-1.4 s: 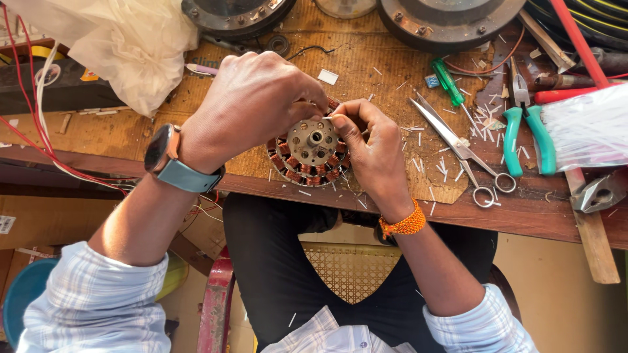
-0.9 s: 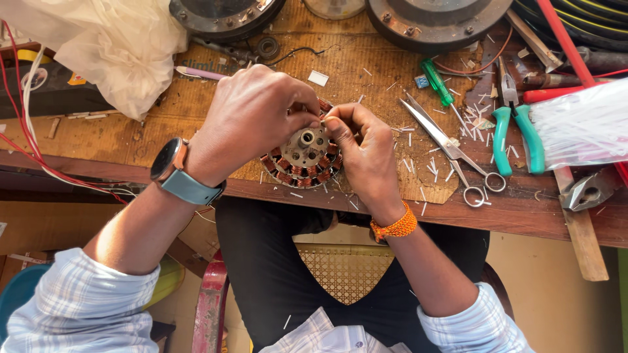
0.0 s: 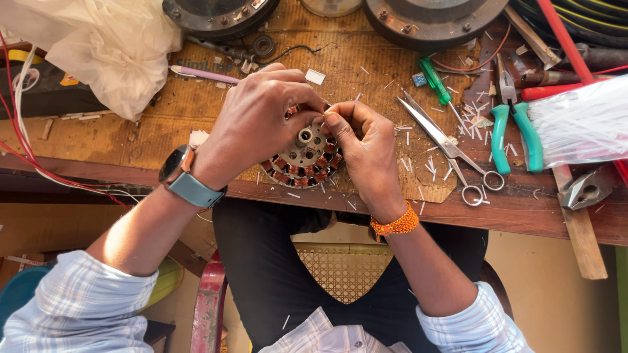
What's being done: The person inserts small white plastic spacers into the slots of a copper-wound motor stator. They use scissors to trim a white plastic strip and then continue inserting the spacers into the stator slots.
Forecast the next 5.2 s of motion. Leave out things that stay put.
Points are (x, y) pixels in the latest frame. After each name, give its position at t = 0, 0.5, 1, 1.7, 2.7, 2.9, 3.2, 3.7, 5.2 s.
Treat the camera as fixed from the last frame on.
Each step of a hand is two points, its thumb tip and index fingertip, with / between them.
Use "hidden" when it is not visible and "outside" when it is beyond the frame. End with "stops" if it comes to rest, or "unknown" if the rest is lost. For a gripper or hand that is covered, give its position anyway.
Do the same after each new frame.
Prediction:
small white plastic spacer: (323, 116) hidden hidden (310, 131) hidden hidden hidden hidden hidden
left hand: (316, 118)/(317, 107) (283, 123)/(301, 111) (292, 124)/(299, 112) (295, 130)/(300, 115) (297, 125)/(299, 116) (296, 125)/(301, 115) (298, 124)/(306, 115) (280, 94)/(281, 85) (311, 88)/(306, 86)
right hand: (328, 114)/(322, 116) (310, 128)/(315, 123) (316, 125)/(319, 124) (309, 126)/(317, 126) (312, 130)/(315, 122) (313, 129)/(316, 123) (313, 130)/(318, 125) (324, 126)/(327, 127) (332, 140)/(336, 133)

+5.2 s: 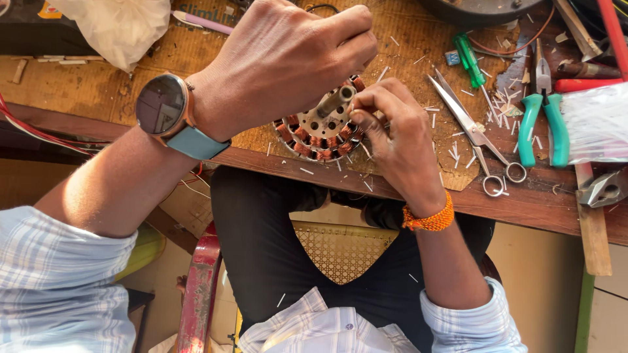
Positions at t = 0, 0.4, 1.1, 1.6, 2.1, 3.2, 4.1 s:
small white plastic spacer: hidden hidden hidden (264, 110) (236, 138) (300, 180) (297, 148)
left hand: (341, 53)/(336, 50) (348, 59)/(345, 49) (258, 55)/(283, 42) (271, 115)/(284, 86) (237, 133)/(251, 122) (304, 165)/(305, 158) (282, 134)/(248, 92)
right hand: (352, 114)/(357, 107) (356, 120)/(358, 112) (403, 152)/(395, 145) (377, 188)/(364, 177) (342, 170)/(344, 161) (313, 167)/(316, 154) (326, 168)/(340, 169)

